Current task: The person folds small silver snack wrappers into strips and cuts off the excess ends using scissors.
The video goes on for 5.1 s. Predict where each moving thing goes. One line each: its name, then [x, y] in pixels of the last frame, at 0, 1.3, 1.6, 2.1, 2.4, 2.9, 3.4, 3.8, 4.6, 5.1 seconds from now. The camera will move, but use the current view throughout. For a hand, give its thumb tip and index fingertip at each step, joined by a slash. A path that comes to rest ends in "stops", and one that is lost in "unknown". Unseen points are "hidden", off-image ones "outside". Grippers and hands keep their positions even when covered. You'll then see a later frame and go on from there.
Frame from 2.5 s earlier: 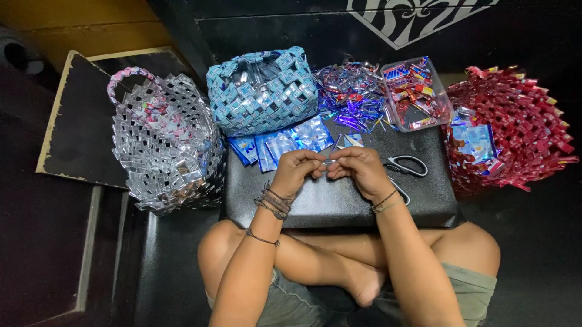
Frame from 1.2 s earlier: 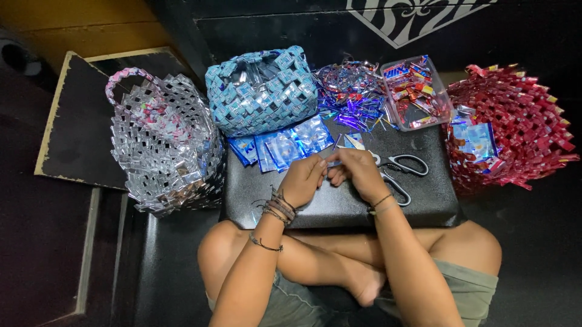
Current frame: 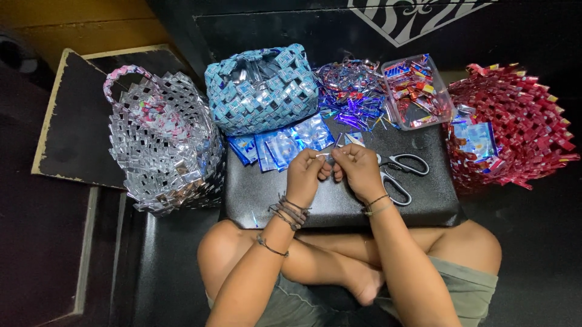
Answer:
small silver wrapper strip: [326, 154] [329, 153] [330, 153] [332, 154] [334, 158] [337, 160] [333, 164] [335, 161] [337, 161] [331, 164]
left hand: [320, 157]/[326, 159] [321, 155]/[324, 159] [322, 156]/[325, 161] [325, 157]/[328, 163] [328, 156]/[334, 169] [335, 167]/[334, 178] [333, 165]/[335, 176] [327, 167]/[335, 176] [333, 166]/[336, 177] [327, 166]/[330, 180]
right hand: [335, 151]/[336, 156] [330, 153]/[331, 154] [334, 150]/[333, 154] [344, 147]/[340, 157] [338, 148]/[337, 162] [348, 142]/[343, 165] [337, 152]/[339, 163] [346, 143]/[344, 167] [346, 148]/[343, 171] [335, 156]/[336, 164]

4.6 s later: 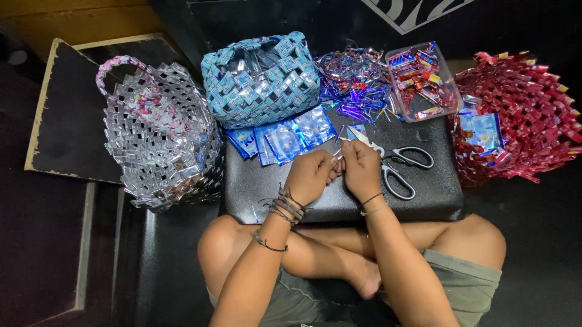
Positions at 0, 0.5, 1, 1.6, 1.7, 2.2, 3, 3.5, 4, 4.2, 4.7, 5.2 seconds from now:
small silver wrapper strip: [337, 154] [331, 158] [335, 155] [331, 150] [330, 149] [329, 146] [326, 149] [323, 148] [322, 151] [325, 150] [328, 160] [335, 169]
left hand: [334, 160]/[336, 170] [327, 160]/[330, 174] [324, 157]/[329, 173] [330, 163]/[331, 159] [328, 159]/[330, 156] [324, 155]/[327, 153] [321, 155]/[325, 154] [315, 154]/[319, 155] [318, 158]/[319, 157] [318, 156]/[318, 149] [316, 155]/[325, 149] [319, 164]/[322, 164]
right hand: [347, 141]/[343, 165] [335, 149]/[336, 157] [347, 138]/[339, 161] [341, 150]/[342, 141] [340, 150]/[345, 142] [334, 151]/[335, 144] [332, 155]/[335, 152] [330, 154]/[331, 149] [329, 157]/[330, 156] [334, 157]/[334, 159] [336, 169]/[333, 168] [336, 170]/[341, 164]

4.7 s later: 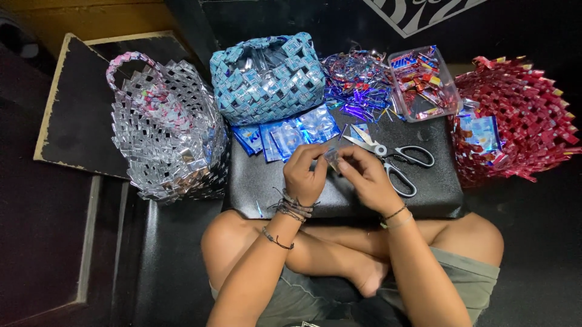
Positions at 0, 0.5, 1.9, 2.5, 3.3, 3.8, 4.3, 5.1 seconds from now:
small silver wrapper strip: [331, 157] [338, 166] [350, 224] [360, 262] [363, 237] [355, 216] [351, 203] [355, 195]
left hand: [319, 152]/[328, 146] [322, 160]/[325, 161] [337, 233]/[337, 223] [333, 270]/[335, 262] [342, 242]/[349, 232] [337, 221]/[338, 220] [329, 209]/[333, 204] [350, 202]/[351, 192]
right hand: [339, 166]/[335, 165] [339, 167]/[344, 161] [362, 225]/[365, 222] [377, 272]/[386, 270] [382, 241]/[383, 245] [365, 227]/[364, 219] [372, 211]/[376, 210] [366, 208]/[363, 198]

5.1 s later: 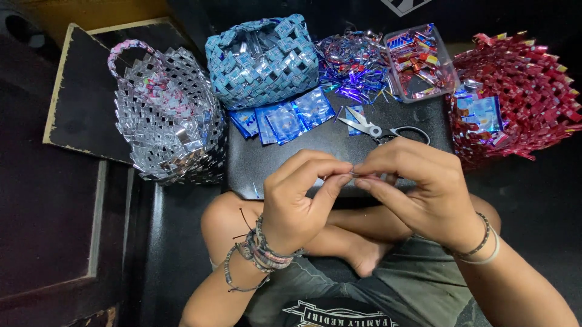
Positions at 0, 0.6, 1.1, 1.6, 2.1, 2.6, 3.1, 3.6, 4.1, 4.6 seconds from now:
small silver wrapper strip: [352, 173] [348, 170] [342, 149] [343, 160] [354, 166] [350, 167] [348, 166] [349, 165] [338, 163] [343, 162]
left hand: [347, 179]/[347, 169] [335, 173]/[331, 172] [323, 158]/[325, 157] [345, 177]/[345, 164] [338, 167]/[341, 160] [340, 168]/[343, 169] [349, 170]/[346, 161] [342, 165]/[343, 161] [328, 165]/[326, 150] [342, 163]/[344, 157]
right hand: [363, 185]/[360, 175] [372, 180]/[362, 172] [364, 158]/[362, 140] [340, 182]/[342, 150] [356, 174]/[347, 157] [354, 172]/[354, 170] [363, 166]/[369, 165] [353, 167]/[354, 161] [356, 164]/[355, 164] [349, 163]/[348, 160]

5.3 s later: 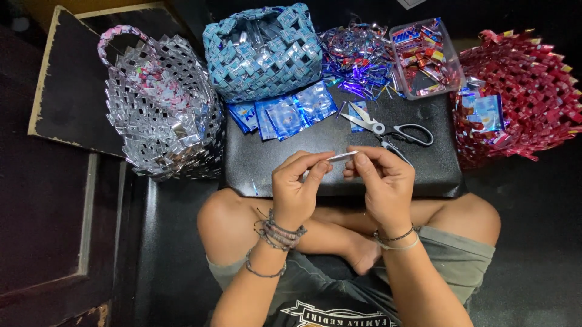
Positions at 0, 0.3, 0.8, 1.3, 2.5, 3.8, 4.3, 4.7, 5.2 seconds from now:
small silver wrapper strip: [342, 156] [335, 152] [325, 149] [323, 152] [331, 145] [337, 145] [322, 145] [323, 102] hidden
left hand: [327, 160]/[333, 154] [329, 149]/[334, 138] [333, 148]/[332, 154] [312, 141]/[322, 156] [324, 147]/[327, 142] [323, 150]/[325, 147] [308, 141]/[310, 136] [292, 129]/[291, 123] [293, 133]/[296, 130]
right hand: [359, 154]/[352, 149] [356, 149]/[354, 147] [341, 154]/[342, 150] [334, 153]/[332, 155] [332, 148]/[333, 145] [352, 142]/[348, 132] [319, 152]/[317, 139] [312, 101]/[313, 99] [310, 69]/[313, 51]

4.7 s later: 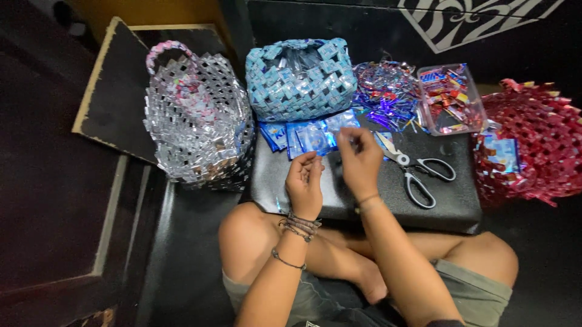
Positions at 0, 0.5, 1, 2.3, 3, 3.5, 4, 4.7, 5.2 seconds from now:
small blue wrapper piece: [385, 144] [385, 144] [385, 144] [374, 183] [368, 185] [365, 188] [369, 181] [372, 171] [369, 168]
left hand: [318, 161]/[317, 154] [318, 164]/[321, 162] [342, 179]/[339, 175] [350, 180]/[343, 178] [348, 180]/[341, 180] [349, 181]/[342, 179] [359, 173]/[347, 165] [357, 169]/[351, 157] [361, 162]/[353, 152]
right hand: [340, 137]/[341, 135] [341, 108]/[346, 92] [348, 178]/[348, 170] [362, 183]/[375, 173] [369, 186]/[371, 182] [367, 186]/[371, 186] [363, 179]/[373, 163] [361, 175]/[378, 155] [363, 166]/[370, 165]

